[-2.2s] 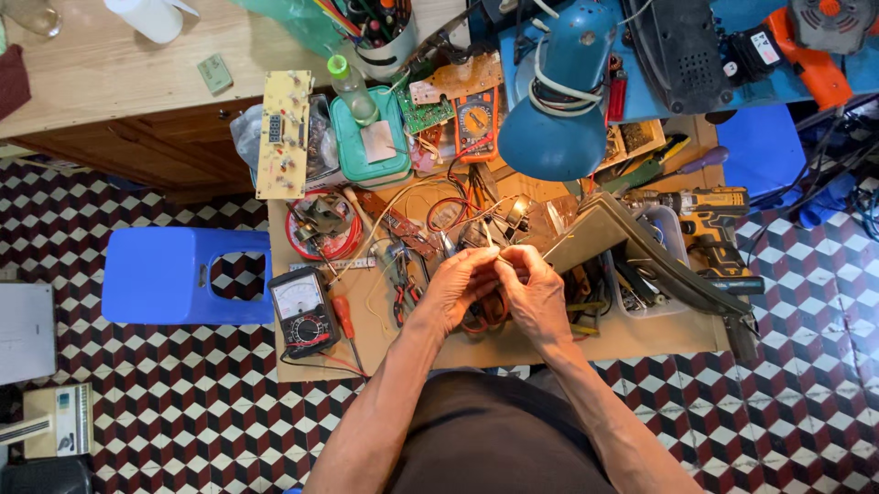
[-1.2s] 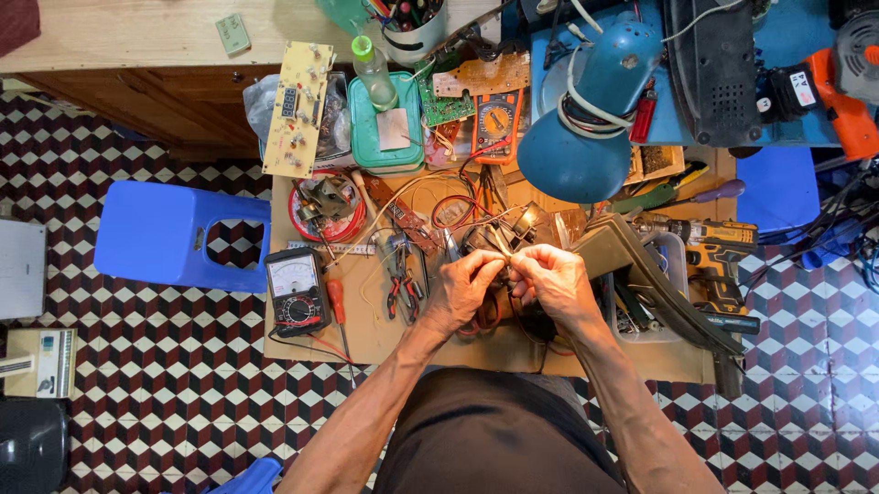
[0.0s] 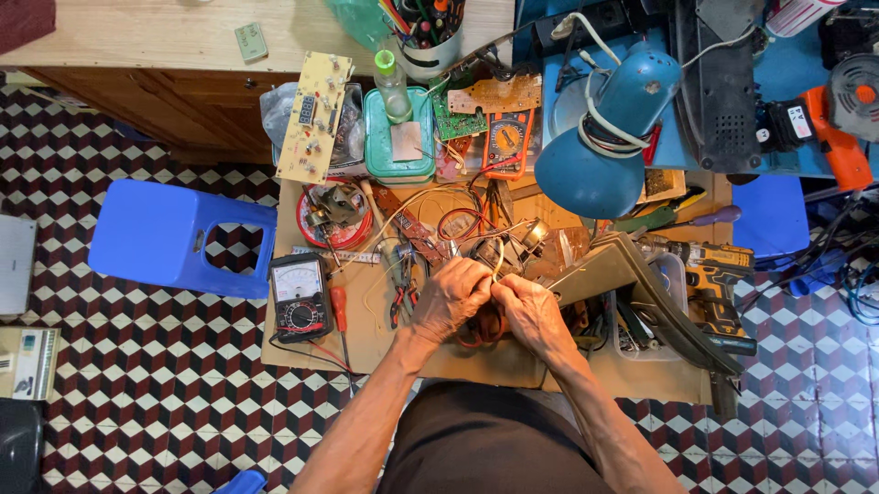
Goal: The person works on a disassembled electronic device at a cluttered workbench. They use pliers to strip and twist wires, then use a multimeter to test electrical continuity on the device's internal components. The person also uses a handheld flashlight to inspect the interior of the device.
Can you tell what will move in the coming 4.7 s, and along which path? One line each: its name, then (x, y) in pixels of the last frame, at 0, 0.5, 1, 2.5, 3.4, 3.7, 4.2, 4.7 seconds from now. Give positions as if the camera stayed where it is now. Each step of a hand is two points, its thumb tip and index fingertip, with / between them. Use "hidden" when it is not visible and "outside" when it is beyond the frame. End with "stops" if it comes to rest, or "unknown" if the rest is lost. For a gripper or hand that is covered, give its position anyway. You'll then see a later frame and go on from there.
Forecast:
red-handled scissors: (481, 327) (481, 327) (481, 327) (477, 327) (512, 339) (507, 337) (489, 329) (487, 321)
bunch of thin white wires: (499, 261) (517, 271) (527, 319) (498, 270) (497, 271) (489, 265) (483, 256) (483, 258)
left hand: (488, 280)/(485, 275) (499, 281)/(502, 268) (519, 315)/(525, 313) (492, 270)/(490, 269) (486, 274)/(491, 265) (481, 268)/(480, 265) (471, 255)/(470, 258) (475, 258)/(471, 261)
right hand: (499, 298)/(493, 290) (516, 298)/(509, 310) (631, 409)/(623, 403) (473, 334)/(482, 337) (510, 344)/(501, 363) (498, 346)/(498, 366) (475, 335)/(489, 349) (470, 324)/(485, 341)

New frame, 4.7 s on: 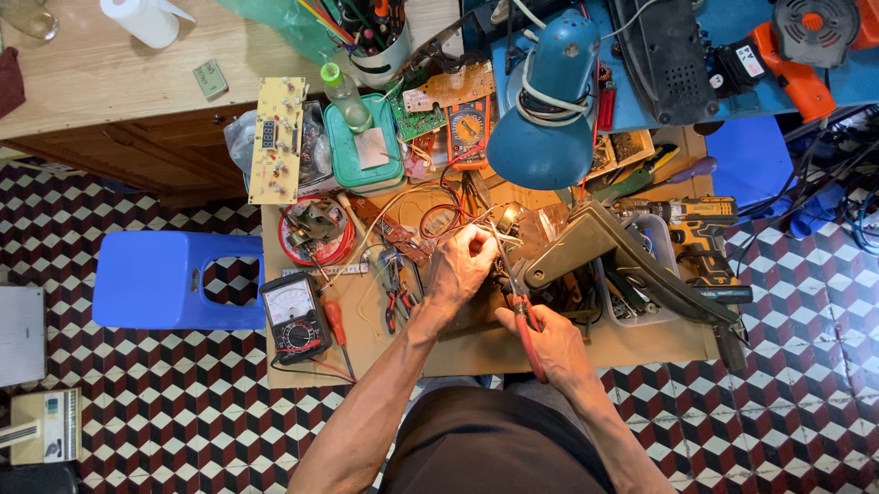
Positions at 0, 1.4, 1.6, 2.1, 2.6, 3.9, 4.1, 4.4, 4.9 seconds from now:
red-handled scissors: (521, 309) (530, 298) (524, 289) (527, 272) (528, 292) (507, 321) (489, 335) (492, 321) (492, 321)
yellow-handled wire stripper pliers: (592, 329) (592, 329) (592, 329) (592, 329) (592, 329) (592, 329) (592, 329) (577, 323) (555, 312)
bunch of thin white wires: (503, 237) (494, 236) (491, 237) (492, 237) (499, 245) (505, 276) (505, 265) (506, 258) (497, 222)
left hand: (494, 239)/(490, 243) (481, 238)/(482, 235) (479, 242)/(478, 238) (481, 238)/(481, 235) (485, 247)/(484, 247) (489, 288)/(501, 267) (492, 263)/(502, 249) (494, 258)/(497, 247) (487, 217)/(492, 218)
right hand: (502, 316)/(522, 332) (514, 306)/(537, 311) (508, 297)/(532, 299) (537, 270)/(524, 299) (513, 298)/(531, 303) (492, 339)/(500, 306) (491, 365)/(492, 345) (560, 342)/(566, 323) (549, 332)/(540, 316)

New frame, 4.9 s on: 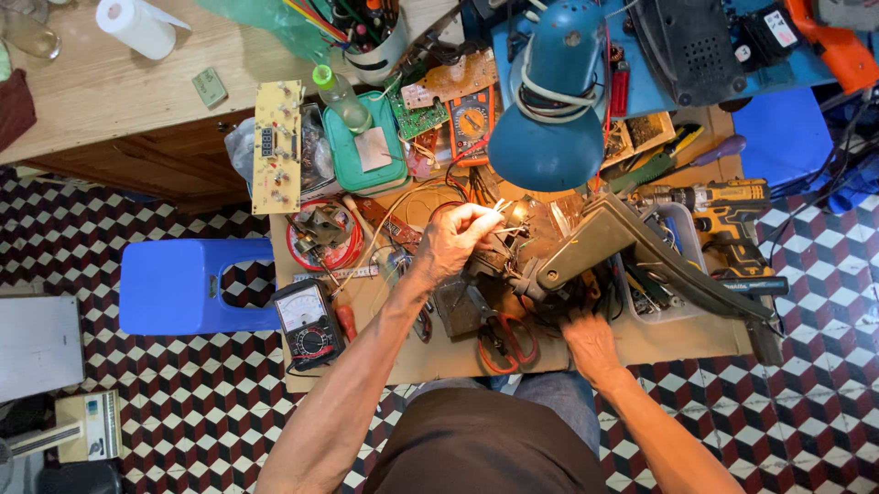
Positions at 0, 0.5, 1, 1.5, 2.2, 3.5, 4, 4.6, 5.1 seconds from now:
yellow-handled wire stripper pliers: (577, 310) (596, 308) (569, 226) (529, 240) (590, 222) (571, 225) (560, 217) (561, 212) (621, 180)
bunch of thin white wires: (505, 224) (498, 203) (505, 211) (502, 220) (552, 212) (535, 223) (528, 224) (530, 219) (524, 217)
left hand: (493, 218)/(500, 219) (481, 190)/(493, 197) (489, 204)/(495, 211) (487, 209)/(498, 210) (546, 208)/(548, 208) (533, 216)/(536, 214) (525, 210)/(529, 210) (527, 204)/(530, 205) (513, 204)/(522, 201)
right hand: (571, 337)/(560, 320) (597, 316)/(588, 328) (554, 225)/(538, 216) (527, 238)/(529, 230) (571, 244)/(592, 215) (555, 251)/(576, 222) (545, 243)/(565, 220) (548, 234)/(565, 217) (599, 194)/(598, 203)

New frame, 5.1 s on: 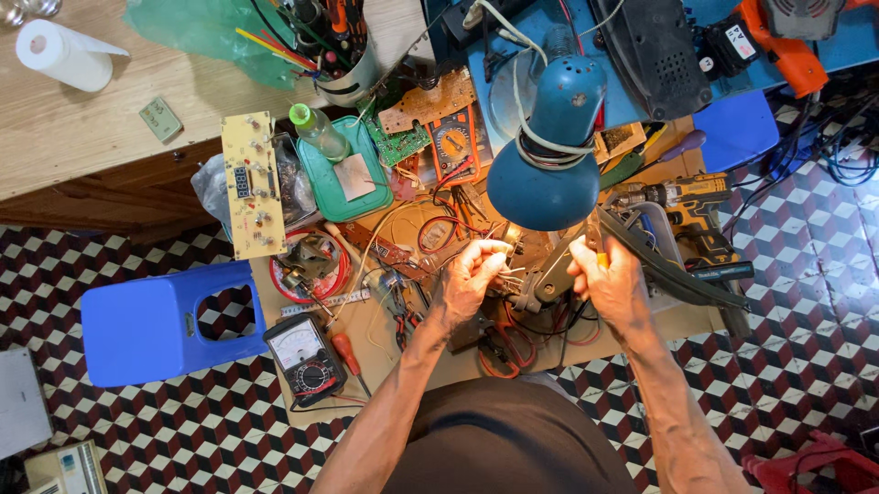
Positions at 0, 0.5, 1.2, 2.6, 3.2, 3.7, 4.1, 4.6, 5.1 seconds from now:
yellow-handled wire stripper pliers: (599, 251) (556, 293) (529, 298) (522, 281) (545, 265) (536, 277) (519, 277) (518, 266) (508, 290)
bunch of thin white wires: (510, 268) (511, 267) (502, 261) (492, 266) (481, 268) (487, 272) (484, 274) (483, 269) (478, 267)
left hand: (499, 258)/(506, 252) (505, 264)/(506, 258) (494, 261)/(497, 257) (486, 251)/(490, 251) (475, 251)/(479, 250) (481, 256)/(484, 253) (476, 261)/(477, 256) (478, 274)/(479, 275) (470, 255)/(476, 257)
right hand: (577, 246)/(575, 252) (540, 299)/(548, 289) (511, 299)/(533, 277) (505, 282)/(518, 280) (524, 264)/(523, 270) (519, 286)/(521, 300) (492, 283)/(497, 275) (488, 268)/(500, 255) (482, 295)/(492, 285)

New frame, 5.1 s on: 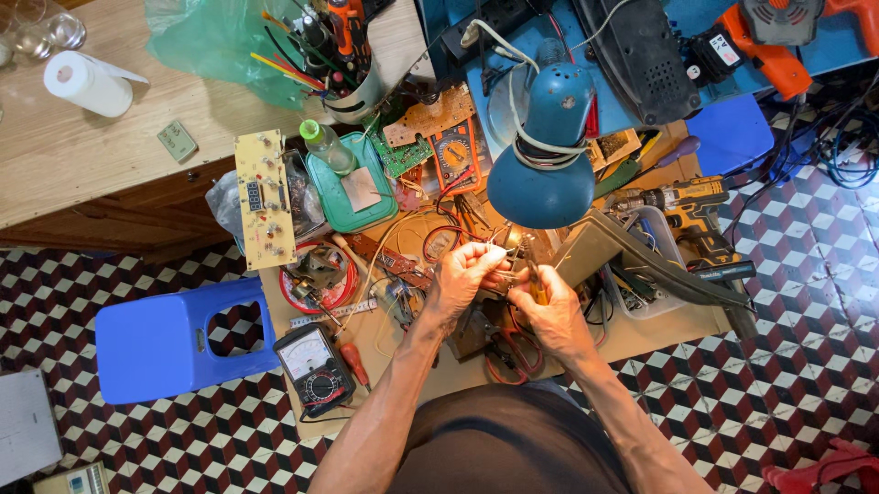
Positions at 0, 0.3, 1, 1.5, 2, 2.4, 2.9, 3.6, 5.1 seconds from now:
yellow-handled wire stripper pliers: (537, 284) (536, 291) (532, 288) (531, 289) (532, 288) (533, 285) (537, 279) (567, 283) (529, 289)
right hand: (512, 290)/(521, 280) (516, 291)/(536, 277) (514, 290)/(536, 271) (512, 290)/(537, 272) (511, 287)/(535, 276) (511, 286)/(535, 276) (526, 271)/(538, 274) (557, 269)/(546, 282) (509, 297)/(534, 274)

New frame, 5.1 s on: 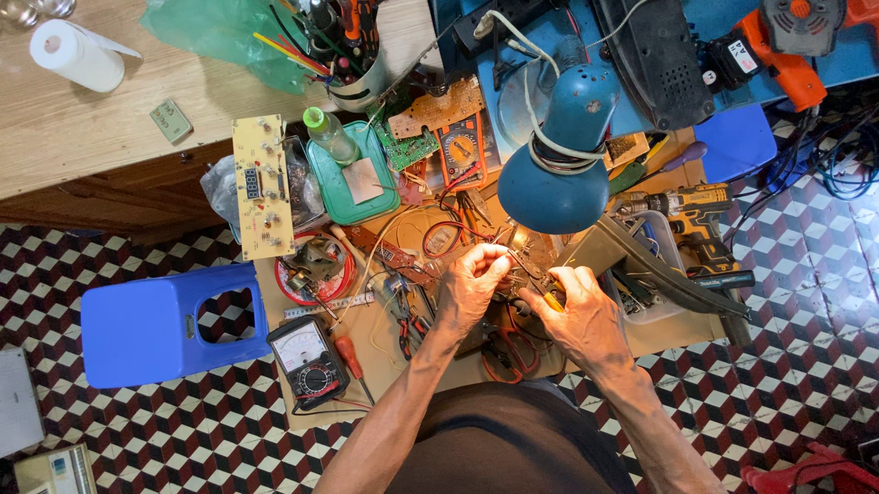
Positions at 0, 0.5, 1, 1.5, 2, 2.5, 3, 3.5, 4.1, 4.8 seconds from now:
yellow-handled wire stripper pliers: (545, 290) (547, 292) (547, 291) (557, 282) (584, 269) (563, 266) (545, 255) (550, 254) (561, 252) (558, 247)
left hand: (506, 261)/(510, 258) (505, 259)/(510, 258) (507, 260)/(510, 257) (510, 259)/(510, 258) (503, 264)/(500, 243) (497, 263)/(501, 257) (490, 258)/(494, 252) (484, 251)/(491, 250) (486, 238)/(492, 238) (496, 244)/(493, 229)
right hand: (525, 297)/(551, 275) (526, 300)/(551, 276) (526, 295)/(550, 279) (543, 281)/(558, 279) (562, 270)/(562, 265) (532, 265)/(534, 253) (514, 259)/(525, 245) (518, 254)/(528, 241) (532, 253)/(537, 244) (525, 248)/(536, 234)

